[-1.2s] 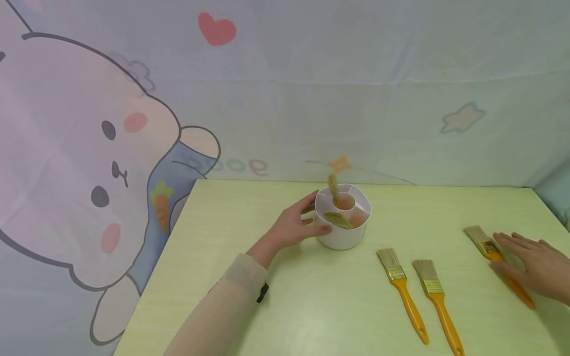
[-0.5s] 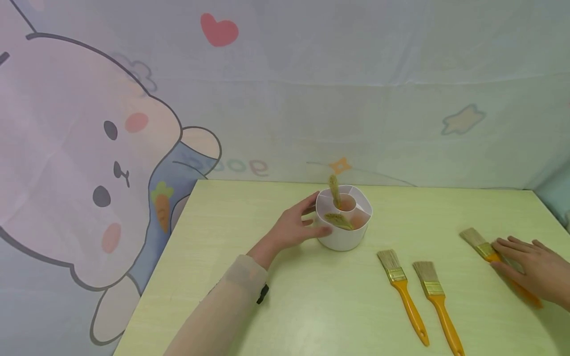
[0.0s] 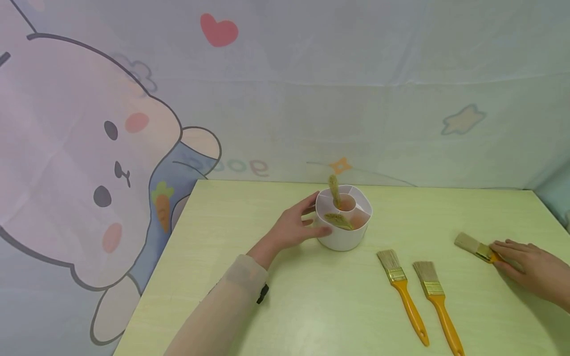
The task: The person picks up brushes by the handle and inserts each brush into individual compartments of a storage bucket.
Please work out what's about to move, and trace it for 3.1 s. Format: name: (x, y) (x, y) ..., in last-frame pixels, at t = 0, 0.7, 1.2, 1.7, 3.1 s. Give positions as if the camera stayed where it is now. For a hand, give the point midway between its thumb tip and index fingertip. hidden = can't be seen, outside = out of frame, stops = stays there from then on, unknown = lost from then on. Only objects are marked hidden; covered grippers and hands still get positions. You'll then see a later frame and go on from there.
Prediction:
paintbrush with orange handle: (496, 260) (499, 259) (498, 256) (495, 249) (448, 218)
right hand: (476, 250) (479, 251) (481, 249) (481, 245) (438, 219)

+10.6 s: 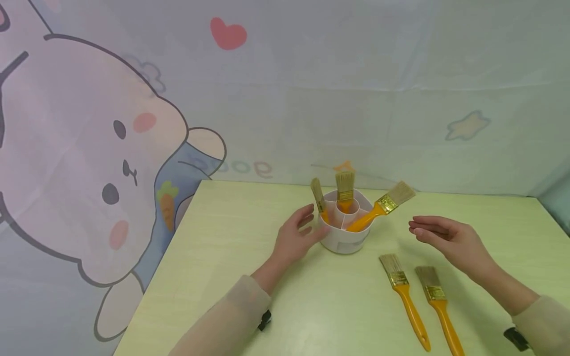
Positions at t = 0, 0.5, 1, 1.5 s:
right hand: (404, 224) (416, 223) (421, 229) (423, 243)

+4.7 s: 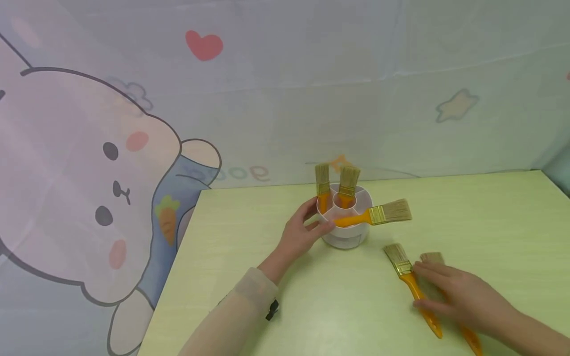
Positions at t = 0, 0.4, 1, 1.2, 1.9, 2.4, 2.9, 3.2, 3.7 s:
paintbrush with orange handle: (451, 295) (451, 295) (451, 295) (450, 296) (452, 287) (454, 274) (457, 269) (457, 268) (459, 263)
right hand: (403, 279) (397, 281) (409, 281) (415, 283) (427, 277) (429, 267) (439, 261) (444, 262) (447, 258)

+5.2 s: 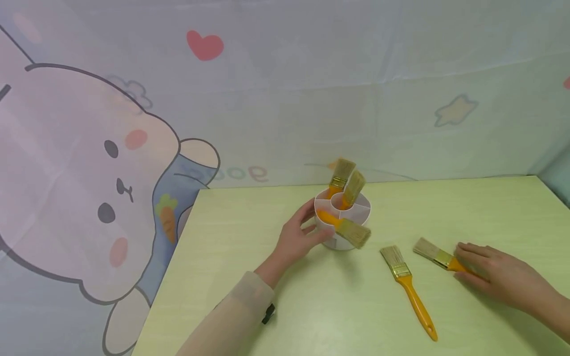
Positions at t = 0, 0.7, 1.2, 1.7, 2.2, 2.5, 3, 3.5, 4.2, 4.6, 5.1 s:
paintbrush with orange handle: (455, 265) (457, 263) (459, 261) (458, 258) (451, 247) (444, 231) (420, 205) (393, 184) (364, 188) (357, 202) (353, 205)
right hand: (442, 259) (443, 259) (440, 254) (441, 254) (441, 244) (431, 229) (412, 202) (386, 184) (360, 188) (352, 199) (349, 206)

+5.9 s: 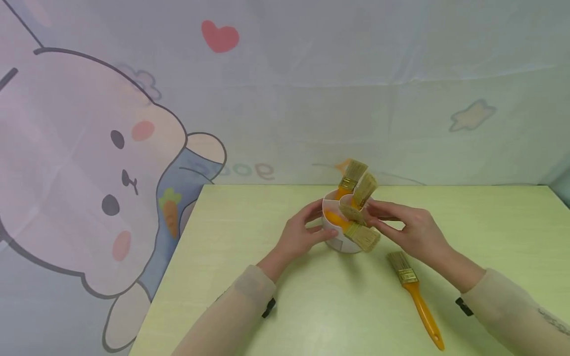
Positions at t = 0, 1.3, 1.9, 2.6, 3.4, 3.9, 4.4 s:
left hand: (327, 213) (325, 209) (324, 211) (323, 212) (310, 212) (303, 217) (298, 219)
right hand: (364, 214) (393, 217) (400, 223) (398, 227) (374, 213) (364, 210) (360, 211)

